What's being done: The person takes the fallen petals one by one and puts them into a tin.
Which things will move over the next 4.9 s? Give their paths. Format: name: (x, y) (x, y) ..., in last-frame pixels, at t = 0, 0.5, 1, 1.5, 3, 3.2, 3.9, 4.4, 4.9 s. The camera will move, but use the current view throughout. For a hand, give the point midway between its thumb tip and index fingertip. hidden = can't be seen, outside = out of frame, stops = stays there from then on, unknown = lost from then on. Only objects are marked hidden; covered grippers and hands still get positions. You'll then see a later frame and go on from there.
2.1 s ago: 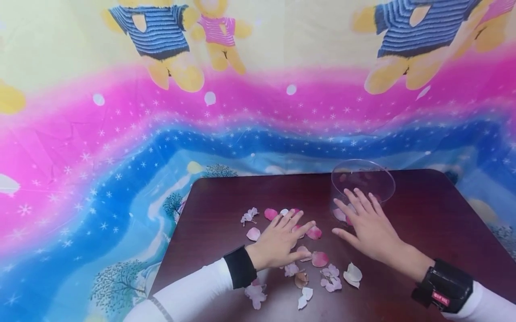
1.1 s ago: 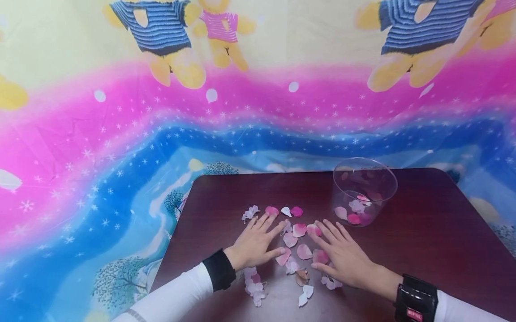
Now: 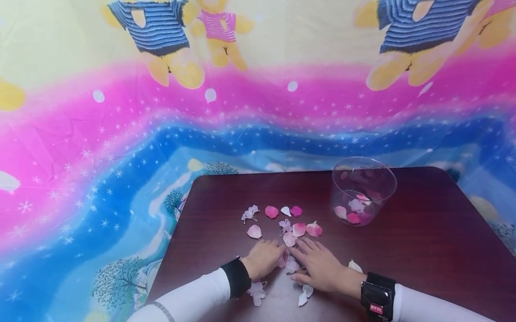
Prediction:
pink and cream petal: (282, 259) (282, 262) (280, 243) (287, 222) (296, 229) (296, 229) (299, 228) (323, 222) (340, 212)
left hand: (282, 258) (281, 260) (279, 241) (288, 224) (299, 231) (298, 232) (300, 231) (311, 236) (330, 245)
right hand: (290, 263) (290, 262) (294, 244) (300, 226) (301, 235) (302, 236) (307, 234) (329, 223) (346, 209)

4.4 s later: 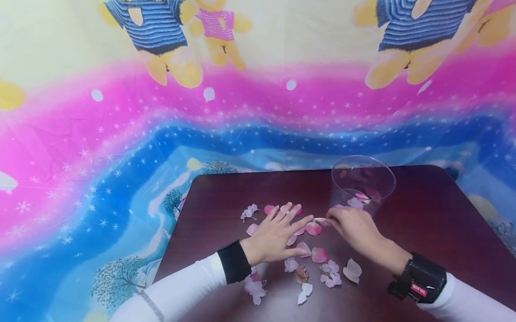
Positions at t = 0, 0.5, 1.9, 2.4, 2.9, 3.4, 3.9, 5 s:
pink and cream petal: (322, 221) (339, 211) hidden hidden hidden hidden hidden hidden
lilac blossom with stem: (249, 212) (249, 212) (249, 212) hidden hidden hidden hidden (275, 217)
left hand: (310, 235) (329, 244) (308, 233) (282, 225) (273, 220) (258, 211) (255, 222) (272, 215)
right hand: (328, 222) (345, 208) (331, 201) (302, 232) (290, 232) (280, 221) (275, 225) (278, 213)

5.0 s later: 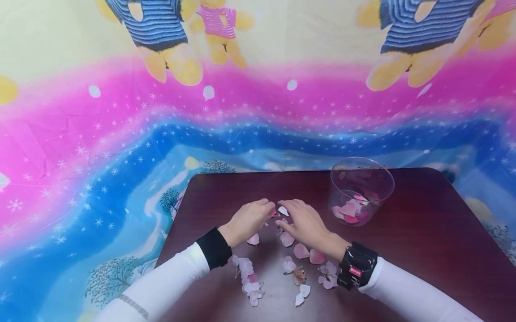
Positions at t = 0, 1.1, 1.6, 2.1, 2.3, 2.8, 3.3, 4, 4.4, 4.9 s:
lilac blossom with stem: (274, 217) (280, 219) (282, 224) (296, 215) (307, 211) (326, 203) (352, 168) hidden hidden hidden
left hand: (272, 216) (283, 218) unknown
right hand: (278, 214) (286, 219) (289, 222) (304, 215) (314, 209) (335, 200) (362, 168) (353, 185) (326, 200) (306, 219)

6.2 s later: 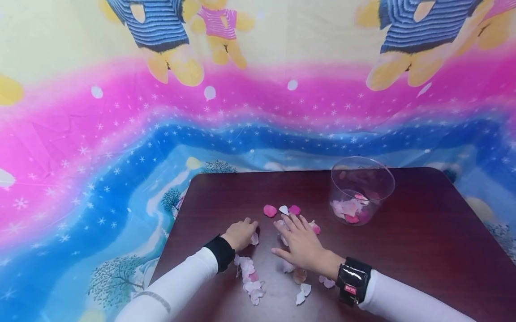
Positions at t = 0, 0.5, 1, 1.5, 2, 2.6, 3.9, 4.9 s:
pale pink petal: (255, 239) (255, 242) (262, 231) (272, 226) (276, 225) (279, 226) (325, 214) hidden
left hand: (254, 235) (254, 243) (259, 228) (274, 228) stops
right hand: (274, 238) (274, 238) (276, 228) (275, 225) (280, 225) (286, 228) (334, 214) (360, 184)

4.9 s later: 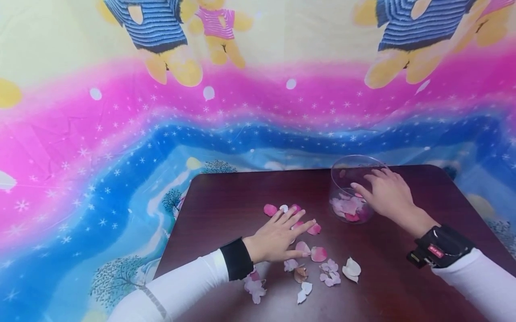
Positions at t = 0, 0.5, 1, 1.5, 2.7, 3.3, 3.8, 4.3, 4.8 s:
pale lilac blossom sprig: (246, 265) (246, 265) (246, 265) (246, 265) (248, 266) (247, 271) (249, 264) (270, 233) (281, 227)
left hand: (312, 240) (309, 237) (292, 226) unknown
right hand: (360, 182) (349, 186) (322, 201) (304, 223) (274, 254) (265, 265) (270, 255) (274, 232) (283, 230)

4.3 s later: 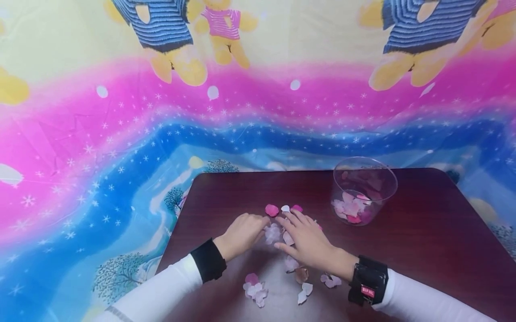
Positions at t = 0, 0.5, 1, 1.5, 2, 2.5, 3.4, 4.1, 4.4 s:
pale lilac blossom sprig: (272, 233) (284, 227) (284, 226) (281, 231) (282, 231) (301, 229) (335, 215) (361, 174) (364, 175)
left hand: (267, 230) (285, 229) (286, 229) (285, 230) (285, 231) (298, 234) (323, 244) (323, 244) unknown
right hand: (276, 232) (285, 231) (286, 233) (290, 236) (292, 235) (311, 230) (346, 219) (371, 179) (374, 181)

